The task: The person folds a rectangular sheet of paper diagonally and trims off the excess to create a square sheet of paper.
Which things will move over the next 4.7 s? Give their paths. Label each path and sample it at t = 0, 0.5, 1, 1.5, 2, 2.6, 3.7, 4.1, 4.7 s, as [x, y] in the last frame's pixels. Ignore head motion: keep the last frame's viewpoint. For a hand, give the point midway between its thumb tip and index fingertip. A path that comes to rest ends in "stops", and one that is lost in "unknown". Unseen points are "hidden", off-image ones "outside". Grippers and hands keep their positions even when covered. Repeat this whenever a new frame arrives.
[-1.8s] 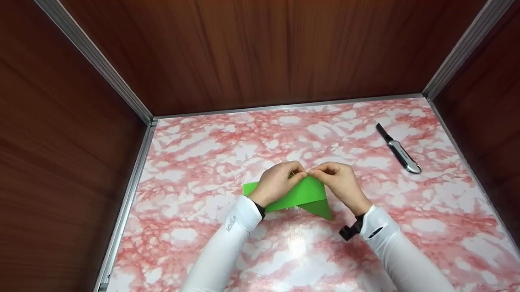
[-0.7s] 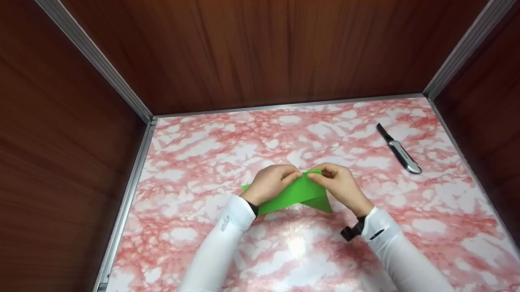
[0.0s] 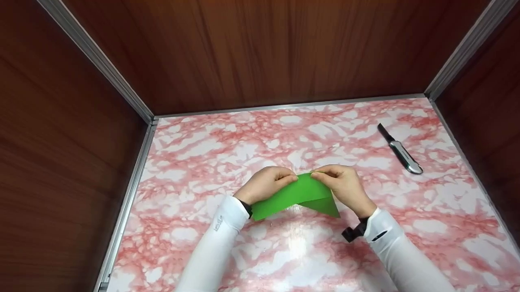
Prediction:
green paper sheet: [300, 193] [303, 190] [304, 187] [308, 182] [312, 180] [316, 179] [305, 186] [305, 187] [301, 186]
left hand: [301, 178] [297, 179] [293, 180] [290, 177] [283, 177] [279, 175] [306, 169] stops
right hand: [316, 171] [320, 169] [324, 167] [328, 164] [336, 161] [343, 160] [315, 166] [316, 169] [316, 172]

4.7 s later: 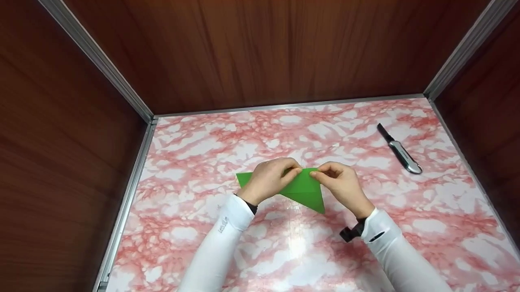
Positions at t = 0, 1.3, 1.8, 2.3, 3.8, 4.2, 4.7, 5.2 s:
green paper sheet: [301, 186] [305, 183] [308, 183] [314, 179] [313, 176] [311, 179] [307, 186] [309, 188]
left hand: [305, 170] [301, 171] [293, 172] [284, 172] [272, 164] [268, 162] [269, 159] [313, 198]
right hand: [316, 172] [322, 167] [329, 163] [337, 158] [350, 156] [346, 158] [334, 164] [331, 173]

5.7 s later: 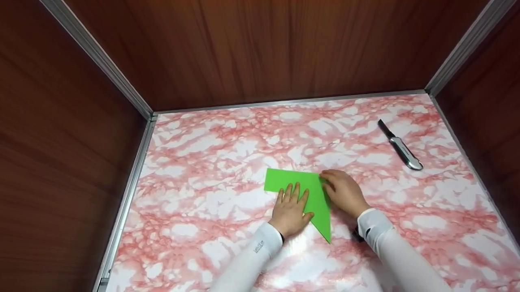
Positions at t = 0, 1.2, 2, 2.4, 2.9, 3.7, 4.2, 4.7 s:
black and silver utility knife: [401, 147] [401, 147] [401, 147] [401, 147] [399, 145] [387, 150] [373, 157] [359, 165]
right hand: [325, 176] [314, 203] [313, 203] [343, 178] [397, 154] [391, 161] [378, 168] [367, 178]

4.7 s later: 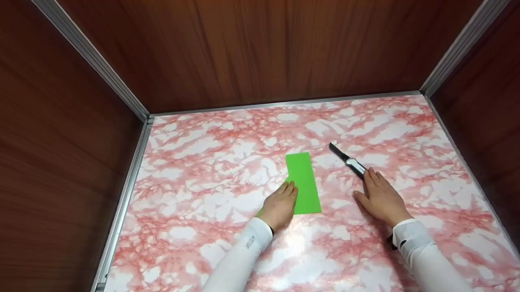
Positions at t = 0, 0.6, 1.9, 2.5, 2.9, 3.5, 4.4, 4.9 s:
black and silver utility knife: [356, 166] [348, 176] [345, 176] [340, 186] [341, 188] [345, 190] [345, 191] [345, 195]
right hand: [364, 179] [358, 188] [352, 180] [347, 188] [349, 191] [352, 193] stops

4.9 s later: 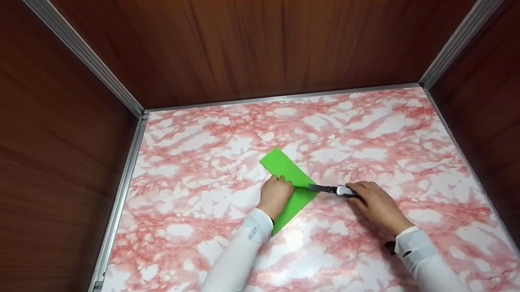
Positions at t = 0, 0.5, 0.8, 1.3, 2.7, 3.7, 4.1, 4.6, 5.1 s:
right hand: [352, 190] [348, 195] [346, 195] [344, 197] [345, 195] [348, 194] [345, 193] [344, 193] [348, 190]

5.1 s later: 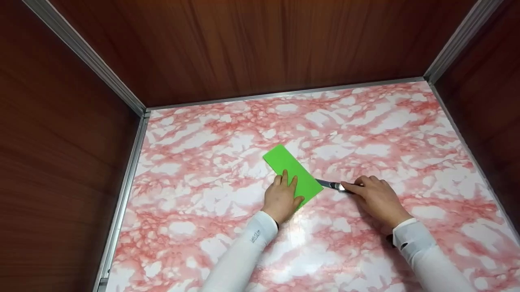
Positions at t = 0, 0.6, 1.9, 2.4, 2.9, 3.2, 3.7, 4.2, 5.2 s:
black and silver utility knife: [340, 187] [337, 188] [332, 186] [335, 184] [333, 184] [329, 182] [326, 180] [332, 176] [324, 177]
right hand: [351, 187] [348, 189] [343, 186] [346, 185] [344, 184] [338, 182] [335, 181] [340, 178] [333, 178]

